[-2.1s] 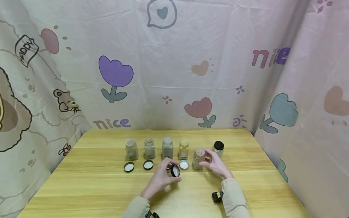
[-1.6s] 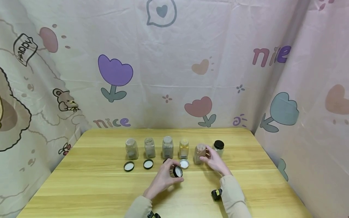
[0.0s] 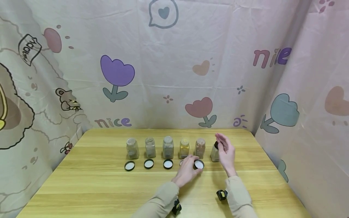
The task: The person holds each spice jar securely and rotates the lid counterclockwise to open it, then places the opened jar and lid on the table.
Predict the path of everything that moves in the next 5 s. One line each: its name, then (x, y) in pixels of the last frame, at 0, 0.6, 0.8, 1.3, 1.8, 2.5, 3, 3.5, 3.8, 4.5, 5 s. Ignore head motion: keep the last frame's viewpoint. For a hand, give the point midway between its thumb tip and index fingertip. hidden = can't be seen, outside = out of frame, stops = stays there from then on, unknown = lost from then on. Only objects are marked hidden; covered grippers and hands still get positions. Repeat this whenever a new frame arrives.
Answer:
black lid with white liner: (199, 164) (205, 163) (207, 163) (208, 163) (205, 163) (201, 163) stops
glass jar of pale spice: (216, 152) (216, 152) (216, 152) (216, 152) (216, 152) (217, 151) (217, 153) (217, 159) (215, 163) (200, 170) (184, 171)
black lid with white liner: (217, 145) (217, 145) (217, 145) (217, 145) (217, 145) (219, 145) (220, 145) (219, 152) (217, 156) (201, 162) (184, 163)
left hand: (197, 166) (197, 167) (198, 165) (210, 167) (205, 169) (189, 161) (174, 159) (168, 158) (167, 157) (167, 157) (170, 159)
right hand: (216, 139) (225, 139) (225, 140) (224, 141) (223, 142) (213, 147) (215, 150) (214, 157) (212, 162) (196, 168) (179, 170)

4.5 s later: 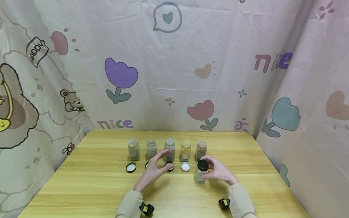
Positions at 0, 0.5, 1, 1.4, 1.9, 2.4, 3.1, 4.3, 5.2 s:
glass jar of pale spice: (201, 172) (185, 173) (179, 172) stops
black lid with white liner: (203, 165) (186, 165) (179, 165) stops
left hand: (168, 159) (171, 161) (176, 164) stops
right hand: (197, 171) (181, 172) (174, 173) stops

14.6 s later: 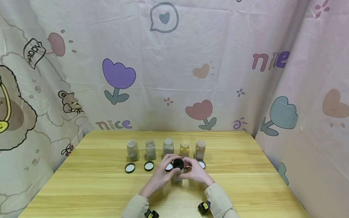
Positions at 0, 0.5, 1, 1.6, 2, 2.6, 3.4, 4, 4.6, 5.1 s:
black lid with white liner: (178, 164) (178, 164) (178, 164) (178, 164) (178, 164) (178, 164) (178, 164) (178, 164) (177, 162) (172, 159)
left hand: (177, 165) (177, 165) (177, 165) (179, 165) (179, 166) (178, 165) (177, 165) (178, 165) (177, 163) (172, 157)

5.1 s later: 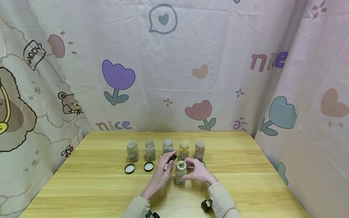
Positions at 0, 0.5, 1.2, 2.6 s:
glass jar of pale spice: (181, 173) (190, 174) (207, 170) (214, 152)
black lid with white liner: (172, 159) (173, 162) (177, 172) (212, 169)
left hand: (172, 157) (175, 164) (179, 175) (211, 170)
right hand: (177, 176) (187, 176) (205, 173) (217, 152)

